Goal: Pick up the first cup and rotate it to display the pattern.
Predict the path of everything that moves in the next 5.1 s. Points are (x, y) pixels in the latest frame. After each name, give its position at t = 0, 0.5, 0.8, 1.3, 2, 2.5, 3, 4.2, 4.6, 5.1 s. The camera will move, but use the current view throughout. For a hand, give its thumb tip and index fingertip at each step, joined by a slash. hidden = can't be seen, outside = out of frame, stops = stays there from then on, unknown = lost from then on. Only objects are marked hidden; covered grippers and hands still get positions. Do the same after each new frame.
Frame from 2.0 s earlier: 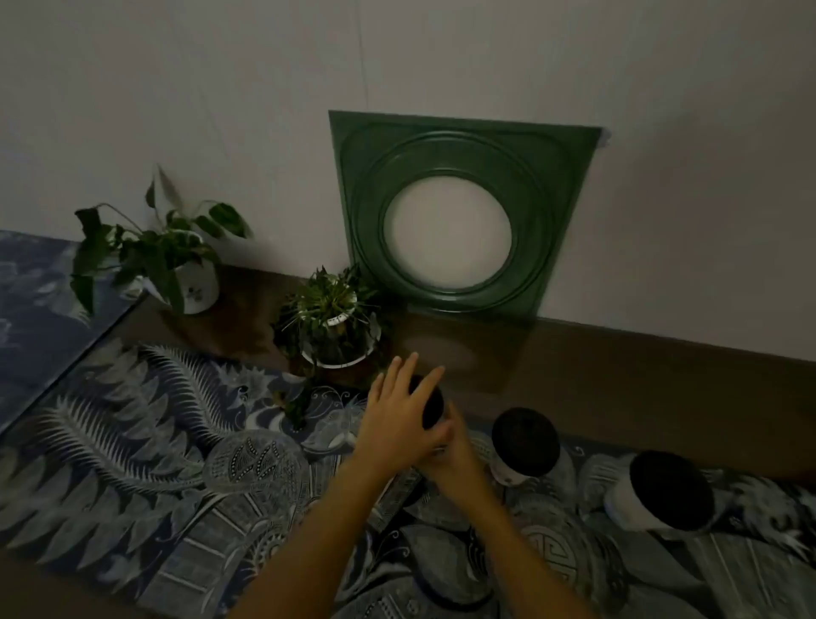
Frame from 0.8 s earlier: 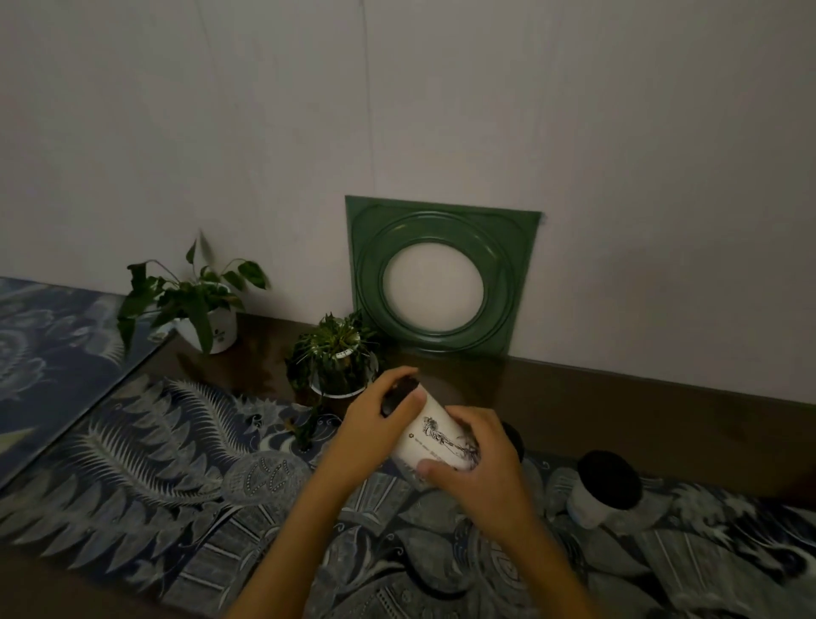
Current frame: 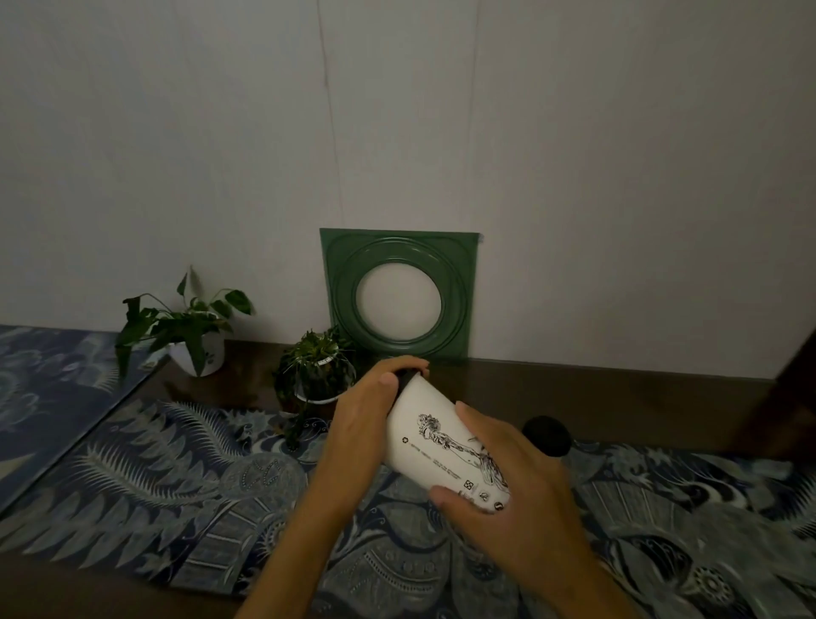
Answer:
white printed paper cup with black lid: (449, 447) (467, 454) (459, 442) (467, 465) (461, 455) (464, 442) (471, 452) (477, 449) (476, 460) (472, 441)
left hand: (391, 368)/(428, 366) (414, 375)/(448, 364) (436, 364)/(456, 354) (411, 329)/(452, 335) (403, 323)/(445, 324) (414, 317)/(453, 324) (415, 321)/(460, 323) (417, 318)/(464, 316) (407, 314)/(454, 316) (399, 332)/(444, 337)
right hand: (431, 491)/(459, 395) (446, 502)/(476, 405) (419, 504)/(463, 381) (460, 458)/(446, 416) (461, 475)/(445, 417) (413, 469)/(485, 355) (461, 472)/(466, 383) (419, 492)/(507, 357) (485, 461)/(455, 409) (429, 500)/(482, 370)

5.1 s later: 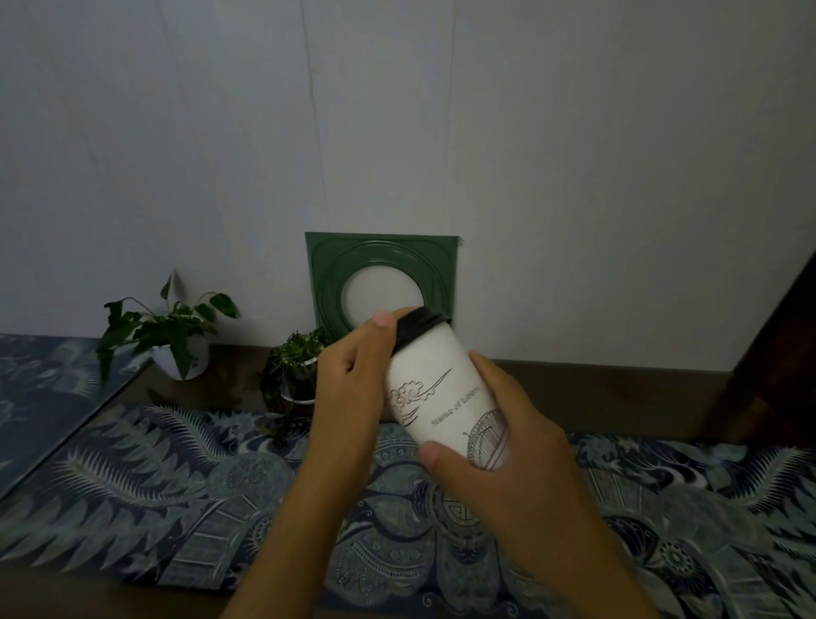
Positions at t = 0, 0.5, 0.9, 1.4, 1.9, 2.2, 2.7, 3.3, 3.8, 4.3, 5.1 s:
white printed paper cup with black lid: (449, 405) (450, 422) (454, 412) (454, 414) (456, 417) (453, 405) (454, 410) (452, 398) (456, 402) (491, 376) (506, 364)
left hand: (384, 311)/(424, 318) (386, 309)/(429, 306) (393, 301)/(435, 298) (400, 303)/(437, 307) (385, 299)/(435, 300) (400, 297)/(435, 302) (388, 295)/(431, 297) (406, 295)/(423, 320) (394, 295)/(427, 286) (420, 334)/(452, 348) (411, 366)/(461, 353)
right hand: (412, 456)/(458, 347) (447, 455)/(436, 388) (423, 463)/(463, 349) (444, 444)/(466, 357) (471, 424)/(438, 393) (432, 439)/(463, 343) (455, 434)/(446, 377) (418, 452)/(469, 333) (482, 399)/(444, 386) (545, 336)/(576, 285) (509, 326)/(527, 298)

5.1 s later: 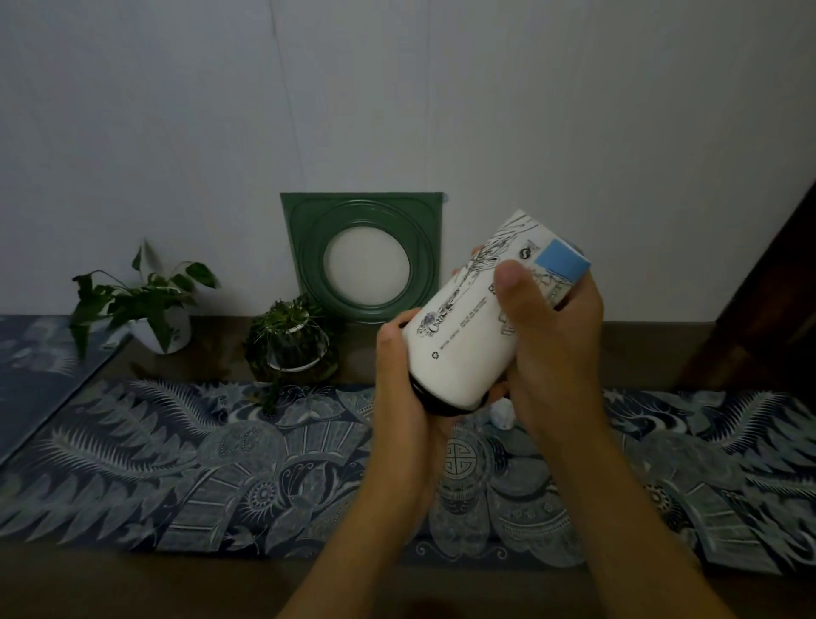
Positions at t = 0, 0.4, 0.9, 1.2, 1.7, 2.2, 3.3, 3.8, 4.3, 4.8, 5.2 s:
white printed paper cup with black lid: (491, 316) (505, 333) (502, 326) (493, 341) (489, 329) (495, 331) (515, 320) (512, 337) (514, 366) (530, 370) (519, 391)
left hand: (391, 322)/(444, 307) (428, 327)/(515, 360) (394, 325)/(458, 317) (431, 339)/(512, 370) (405, 335)/(471, 334) (429, 333)/(500, 354) (448, 334)/(466, 324) (434, 332)/(506, 348) (438, 343)/(523, 371) (454, 374)/(460, 339) (425, 364)/(511, 377)
right hand: (493, 273)/(514, 244) (525, 276)/(486, 237) (508, 281)/(501, 245) (500, 288)/(476, 254) (488, 290)/(509, 248) (506, 282)/(488, 260) (505, 286)/(501, 257) (513, 293)/(507, 265) (529, 314)/(491, 273) (539, 320)/(532, 276) (529, 340)/(517, 283)

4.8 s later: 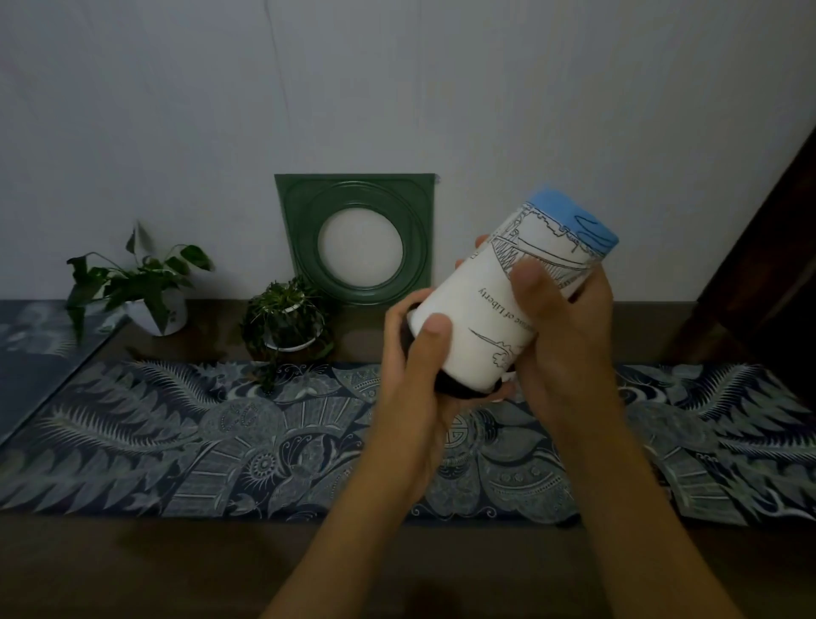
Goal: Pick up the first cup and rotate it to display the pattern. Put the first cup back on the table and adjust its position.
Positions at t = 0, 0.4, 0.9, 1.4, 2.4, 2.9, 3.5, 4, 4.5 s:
white printed paper cup with black lid: (507, 296) (498, 313) (474, 318) (424, 319) (348, 490) (346, 524) stops
left hand: (444, 318)/(450, 294) (417, 312)/(495, 327) (421, 334)/(440, 318) (363, 336)/(398, 323) (315, 487)/(328, 486) (316, 519)/(325, 518) (318, 516)/(324, 506) (344, 436)/(318, 392) (408, 360)/(387, 322)
right hand: (516, 258)/(514, 233) (507, 274)/(501, 241) (462, 297)/(490, 250) (397, 392)/(424, 301) (364, 477)/(362, 474) (359, 504)/(355, 507) (366, 500)/(363, 503) (388, 430)/(417, 380) (418, 376)/(454, 338)

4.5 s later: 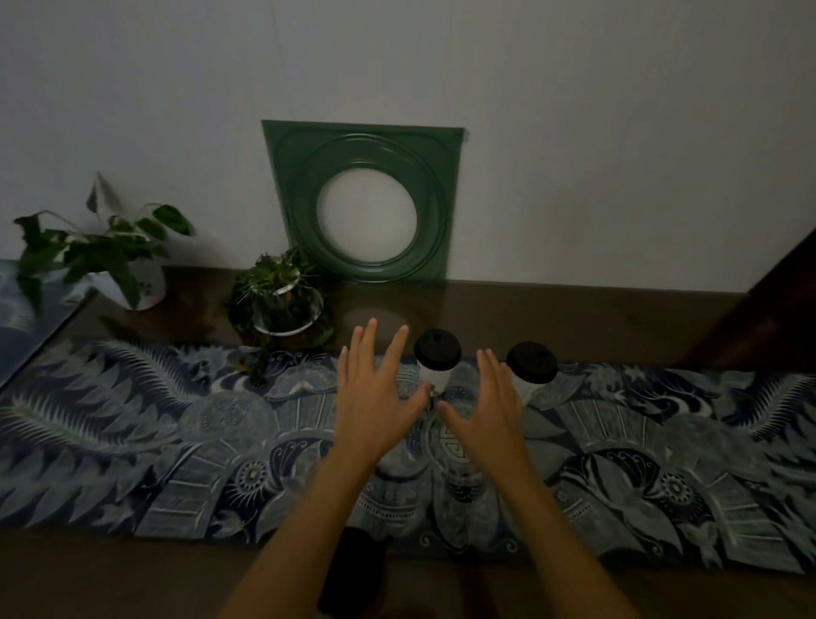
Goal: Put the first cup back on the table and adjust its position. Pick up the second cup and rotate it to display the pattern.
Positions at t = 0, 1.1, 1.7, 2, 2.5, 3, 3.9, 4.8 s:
white printed paper cup with black lid: (436, 361) (437, 365) (433, 354) (432, 365) (437, 423) (422, 453) (408, 462) (401, 499)
left hand: (426, 381)/(399, 329) (455, 369)/(438, 333) (430, 336)/(422, 313) (396, 330)/(397, 327) (354, 355)/(398, 343) (345, 362)/(389, 362) (326, 357)/(371, 339) (316, 363)/(367, 379)
right hand: (437, 398)/(483, 350) (426, 386)/(441, 366) (426, 383)/(460, 339) (430, 397)/(457, 330) (424, 466)/(451, 369) (404, 518)/(441, 391) (377, 556)/(436, 391) (365, 606)/(435, 418)

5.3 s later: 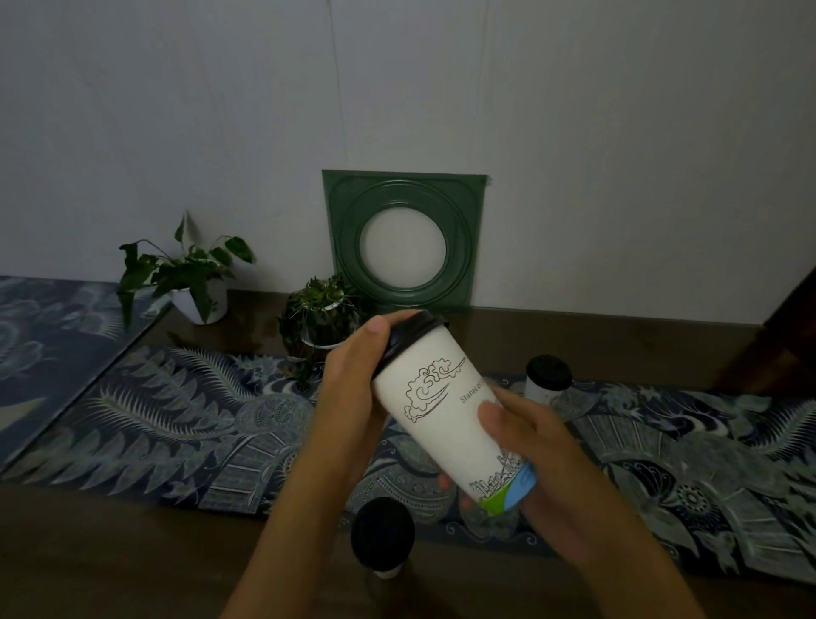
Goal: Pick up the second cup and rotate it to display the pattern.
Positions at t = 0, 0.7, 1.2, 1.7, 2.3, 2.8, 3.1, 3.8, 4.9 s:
white printed paper cup with black lid: (451, 411) (449, 411) (453, 403) (467, 420) (459, 404) (467, 416) (459, 399) (458, 395) (459, 387)
left hand: (383, 313)/(423, 312) (374, 311)/(420, 307) (392, 307)/(430, 312) (386, 312)/(436, 312) (394, 309)/(427, 311) (392, 310)/(435, 309) (400, 305)/(433, 314) stops
right hand: (470, 415)/(442, 391) (459, 436)/(451, 369) (429, 459)/(474, 333) (468, 432)/(448, 387) (437, 464)/(476, 341) (491, 416)/(453, 392) (433, 461)/(481, 340) (446, 434)/(468, 336) (428, 453)/(470, 327)

